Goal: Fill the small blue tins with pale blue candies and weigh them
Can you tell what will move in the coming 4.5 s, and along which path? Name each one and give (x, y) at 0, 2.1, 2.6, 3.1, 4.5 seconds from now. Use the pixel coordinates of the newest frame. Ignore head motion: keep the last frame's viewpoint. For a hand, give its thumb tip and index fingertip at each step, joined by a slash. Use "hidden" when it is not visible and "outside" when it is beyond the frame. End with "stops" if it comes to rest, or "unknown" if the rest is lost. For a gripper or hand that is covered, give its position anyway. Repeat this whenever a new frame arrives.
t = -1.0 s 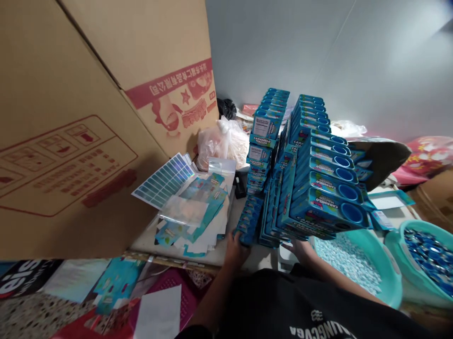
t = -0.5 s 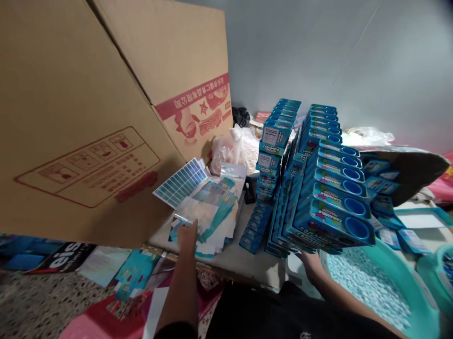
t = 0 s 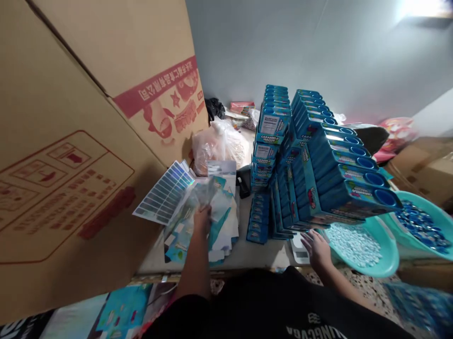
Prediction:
holographic sticker sheet: (163, 193) (165, 193) (155, 173) (190, 236) outside
clear plastic sleeve: (193, 202) (199, 210) stops
left hand: (211, 202)/(208, 202) (170, 206)/(162, 206) (132, 187)/(127, 192) (172, 244)/(172, 242) outside

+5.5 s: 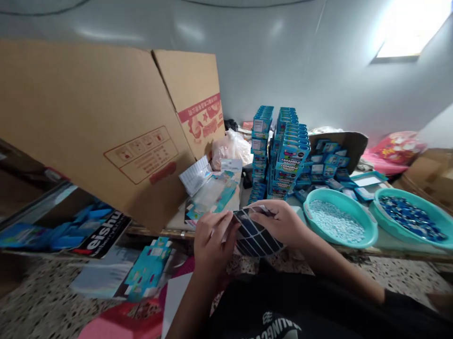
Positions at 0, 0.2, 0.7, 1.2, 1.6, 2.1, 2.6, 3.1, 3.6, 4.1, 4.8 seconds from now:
holographic sticker sheet: (251, 232) (253, 228) (261, 230) (265, 235) (263, 231) (259, 234) (255, 225) (279, 226) (284, 230) (288, 233) (293, 233)
left hand: (235, 222)/(232, 213) (238, 221)/(238, 214) (244, 219)/(247, 211) (249, 218)/(251, 213) (245, 215)/(247, 207) (244, 219)/(245, 215) (248, 228)/(247, 234) (264, 214)/(265, 199) (278, 222)/(283, 219) (281, 227)/(287, 224) (292, 231)/(298, 235)
right hand: (250, 214)/(242, 214) (255, 213)/(245, 214) (265, 214)/(255, 211) (271, 211)/(261, 208) (267, 211)/(257, 210) (262, 210)/(252, 207) (273, 206)/(271, 213) (289, 209)/(282, 208) (301, 214)/(291, 214) (306, 219)/(295, 218) (316, 221)/(312, 227)

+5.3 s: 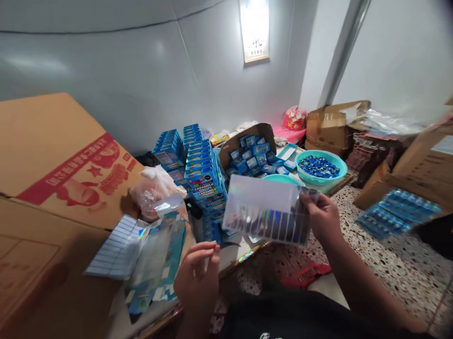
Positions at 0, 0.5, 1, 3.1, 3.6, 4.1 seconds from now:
holographic sticker sheet: (268, 210) (284, 191) (285, 189) (285, 189) (281, 191) (283, 168)
holographic sticker strip: (214, 247) (232, 207) (235, 185) (204, 171) stops
left hand: (216, 248)/(213, 257) (223, 209)/(224, 210) (226, 186)/(225, 182) unknown
right hand: (301, 195)/(301, 199) (294, 183)/(302, 175) (258, 168)/(244, 160) (230, 182)/(242, 184) (301, 184)/(303, 183) (291, 166)/(292, 170)

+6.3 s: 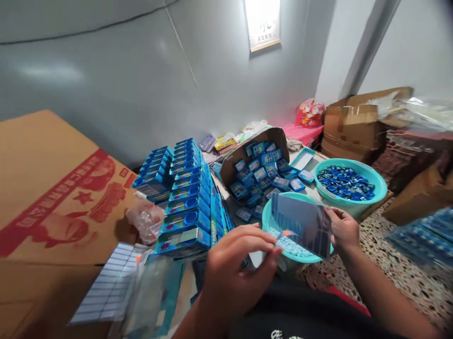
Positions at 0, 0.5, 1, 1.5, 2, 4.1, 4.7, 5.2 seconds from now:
holographic sticker sheet: (302, 225) (284, 245) (284, 245) (284, 245) (284, 245) (300, 228) (317, 210) (324, 219)
holographic sticker strip: (285, 239) (177, 222) (177, 222) (187, 216) stops
left hand: (276, 249)/(276, 254) (158, 234)/(149, 242) (169, 225)/(162, 224) (179, 210)/(172, 213) (184, 208)/(176, 206) unknown
right hand: (325, 206)/(329, 210) (287, 205)/(286, 196) (179, 227)/(185, 223) (193, 209)/(190, 197) (194, 209)/(200, 200) (324, 221)/(326, 219) (327, 221)/(330, 222) unknown

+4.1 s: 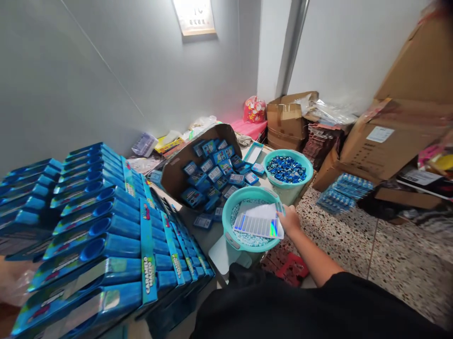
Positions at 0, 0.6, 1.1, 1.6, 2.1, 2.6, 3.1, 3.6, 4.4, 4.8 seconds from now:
holographic sticker sheet: (259, 220) (269, 203) (275, 211) (285, 228) (287, 231) (265, 207) (259, 219) (251, 218) stops
holographic sticker strip: hidden hidden hidden hidden hidden (280, 223) (134, 276) (32, 270) (79, 257) (98, 251)

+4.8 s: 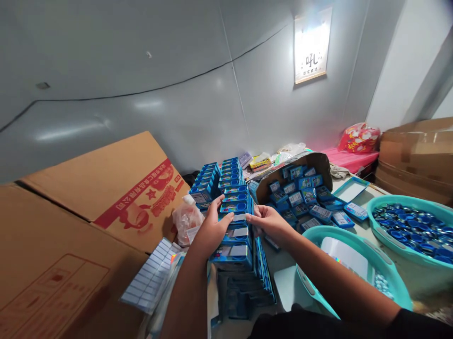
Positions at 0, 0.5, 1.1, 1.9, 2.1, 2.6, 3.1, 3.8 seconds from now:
holographic sticker sheet: (345, 261) (348, 260) (339, 265) (370, 244) (379, 254) (384, 268) (378, 259) (366, 243)
holographic sticker strip: hidden hidden hidden hidden hidden hidden (386, 260) (251, 205)
right hand: (243, 216)/(259, 220) (347, 238)/(348, 240) (353, 264)/(347, 240) (371, 241)/(364, 244) (369, 238)/(353, 236) (374, 238)/(359, 238) unknown

